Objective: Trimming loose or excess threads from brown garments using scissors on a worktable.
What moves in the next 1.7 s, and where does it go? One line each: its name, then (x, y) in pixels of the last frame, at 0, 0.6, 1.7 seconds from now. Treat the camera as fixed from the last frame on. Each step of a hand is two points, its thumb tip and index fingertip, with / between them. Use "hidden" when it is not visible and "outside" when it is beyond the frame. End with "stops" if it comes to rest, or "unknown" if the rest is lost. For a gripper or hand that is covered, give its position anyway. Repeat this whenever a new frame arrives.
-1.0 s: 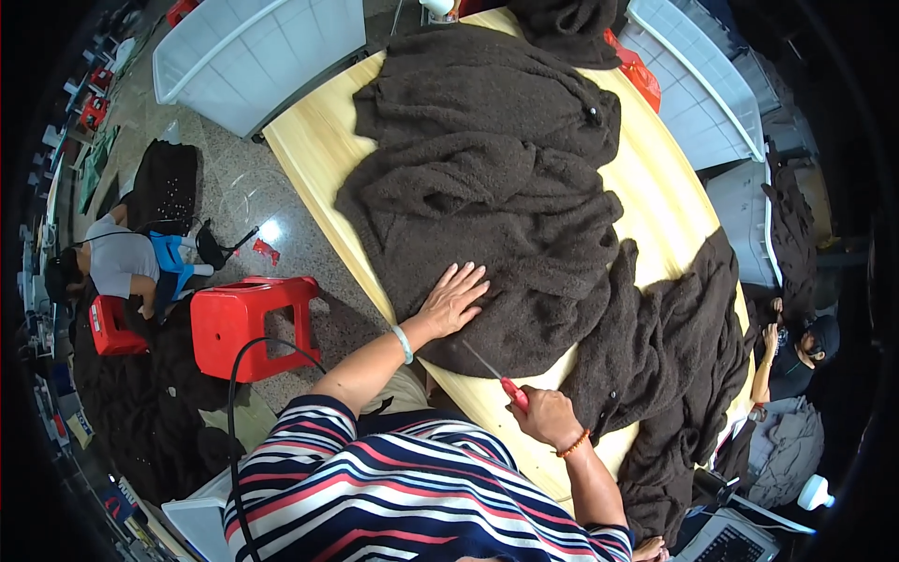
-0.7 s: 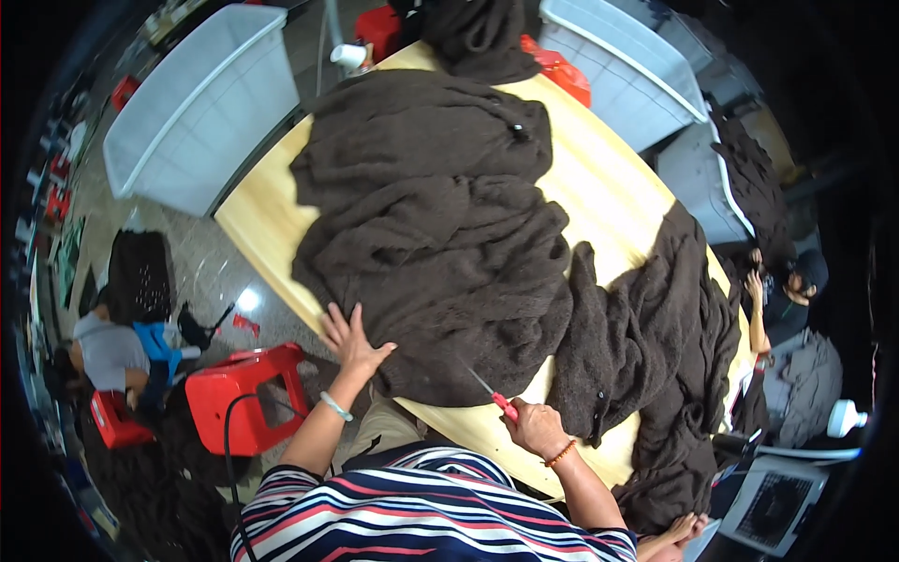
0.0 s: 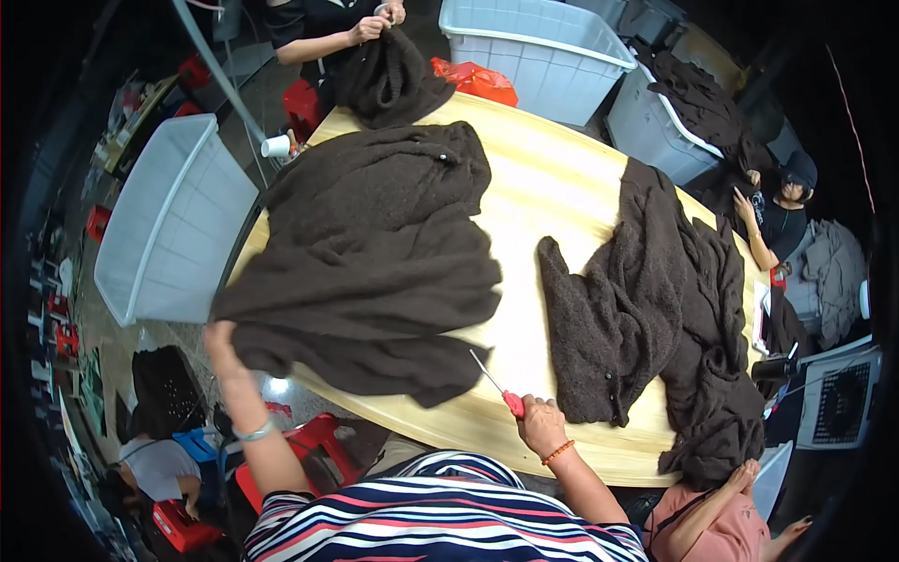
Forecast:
red-handled scissors: (504, 392) (506, 398) (585, 457)
brown knit garment: (372, 274) (373, 201) (438, 235)
brown knit garment: (618, 306) (618, 306) (567, 323)
left hand: (227, 321)/(232, 304) (327, 91)/(323, 75) (533, 422)/(528, 404)
right hand: (516, 413)/(526, 407) (511, 417)/(524, 423) (580, 476)/(583, 473)

